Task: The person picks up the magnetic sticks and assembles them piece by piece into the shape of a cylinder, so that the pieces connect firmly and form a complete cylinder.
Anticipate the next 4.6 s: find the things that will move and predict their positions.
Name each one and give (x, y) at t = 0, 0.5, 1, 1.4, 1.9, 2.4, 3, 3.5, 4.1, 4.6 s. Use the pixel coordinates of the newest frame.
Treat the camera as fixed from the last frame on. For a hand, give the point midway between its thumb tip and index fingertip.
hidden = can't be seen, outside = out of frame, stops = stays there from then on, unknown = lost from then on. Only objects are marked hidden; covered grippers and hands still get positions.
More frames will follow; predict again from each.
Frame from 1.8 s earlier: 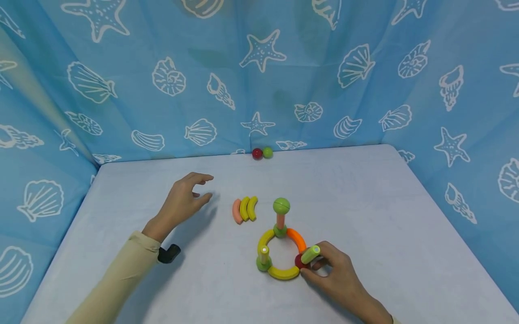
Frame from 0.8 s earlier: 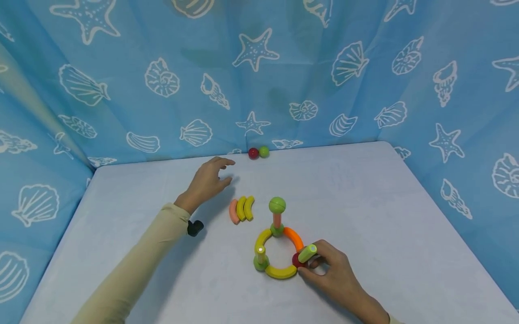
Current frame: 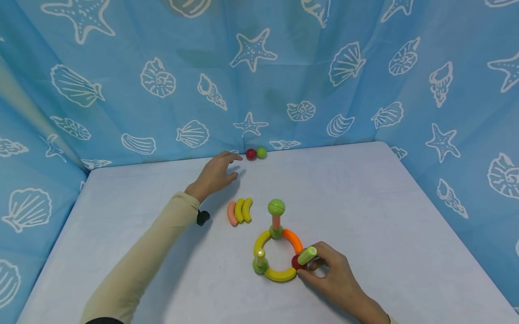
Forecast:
red magnetic ball: (251, 155) (251, 155) (251, 155) (252, 155) (251, 156) (244, 159) (230, 165) (219, 172) (215, 182) (211, 194)
left hand: (245, 167) (251, 163) (256, 159) (259, 157) (260, 158) (253, 161) (239, 167) (228, 174) (225, 184) (221, 195)

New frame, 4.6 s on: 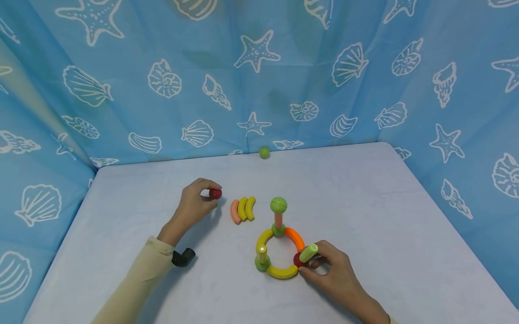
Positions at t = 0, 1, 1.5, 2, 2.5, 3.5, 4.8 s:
red magnetic ball: (215, 193) (215, 220) (226, 230) (240, 236) (251, 238) (263, 245) (259, 230)
left hand: (225, 194) (225, 219) (235, 229) (249, 234) (261, 238) (270, 242) (262, 247)
right hand: (303, 260) (304, 260) (304, 260) (303, 259) (303, 260) (303, 260) (299, 270)

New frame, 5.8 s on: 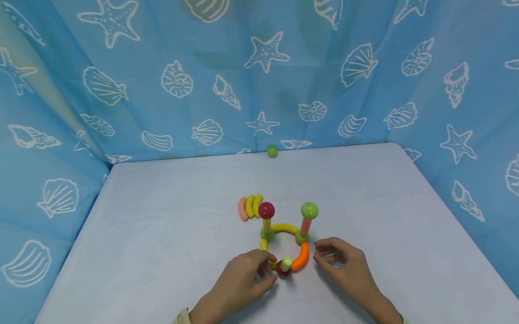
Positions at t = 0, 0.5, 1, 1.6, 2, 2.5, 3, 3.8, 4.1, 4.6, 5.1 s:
red magnetic ball: (267, 211) (266, 210) (268, 209) (277, 204) (286, 202) (298, 201) stops
left hand: (280, 266) (289, 266) (288, 266) (276, 263) (271, 256) (270, 249) (271, 250) (270, 253) (270, 253) (261, 246) (243, 214)
right hand: (315, 247) (306, 228) (306, 234) (310, 246) (311, 253) (311, 259) stops

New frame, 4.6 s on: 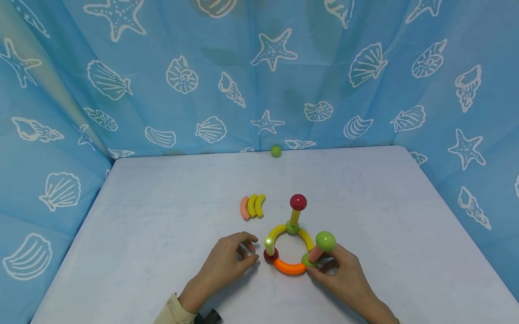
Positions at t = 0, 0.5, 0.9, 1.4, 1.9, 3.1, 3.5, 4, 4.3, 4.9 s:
red magnetic ball: (298, 202) (298, 202) (298, 202) (298, 202) (297, 200) (276, 220) (275, 241) (279, 253) stops
magnetic ring assembly with upright sticks: (292, 245) (291, 245) (291, 244) (292, 245) (296, 244) (293, 251) (295, 254) stops
left hand: (262, 247) (244, 214) (244, 204) (246, 204) (273, 215) (275, 238) (272, 255) (262, 250) (242, 215) (250, 203)
right hand: (311, 260) (311, 260) (311, 260) (312, 260) (319, 253) (315, 241) (305, 233) (307, 228) (327, 247) (317, 268)

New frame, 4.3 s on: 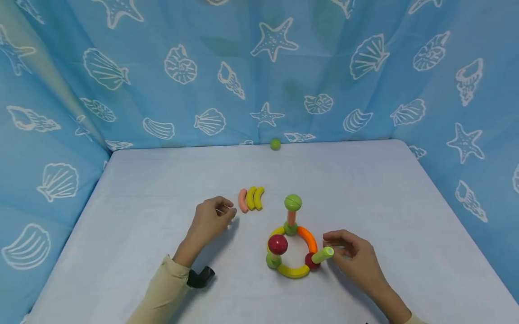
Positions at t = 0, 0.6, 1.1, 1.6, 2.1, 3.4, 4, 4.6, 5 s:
pink curved magnetic stick: (242, 201) (244, 199) (242, 198) (235, 200) (247, 211) (270, 217) stops
left hand: (241, 208) (249, 195) (246, 197) (243, 197) (253, 206) (276, 211) (279, 210) (269, 235) (280, 256)
right hand: (326, 239) (315, 259) stops

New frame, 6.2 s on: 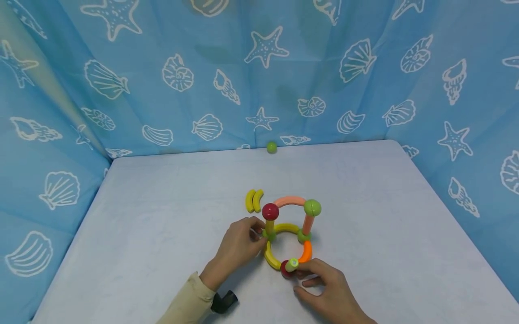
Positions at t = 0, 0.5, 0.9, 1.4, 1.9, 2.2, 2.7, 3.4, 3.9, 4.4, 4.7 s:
red magnetic ball: (270, 212) (272, 210) (271, 210) (275, 207) (289, 198) (298, 197) stops
pink curved magnetic stick: (290, 200) (291, 199) (291, 199) (296, 198) (312, 202) (320, 209) (321, 215) stops
left hand: (269, 232) (270, 252) (292, 266) (290, 264) (277, 254) (273, 247) (274, 243) (273, 241) (267, 241) (256, 227) (246, 202)
right hand: (295, 274) (317, 242) (306, 229) (307, 233) (313, 243) (311, 253) (309, 258) (307, 257) stops

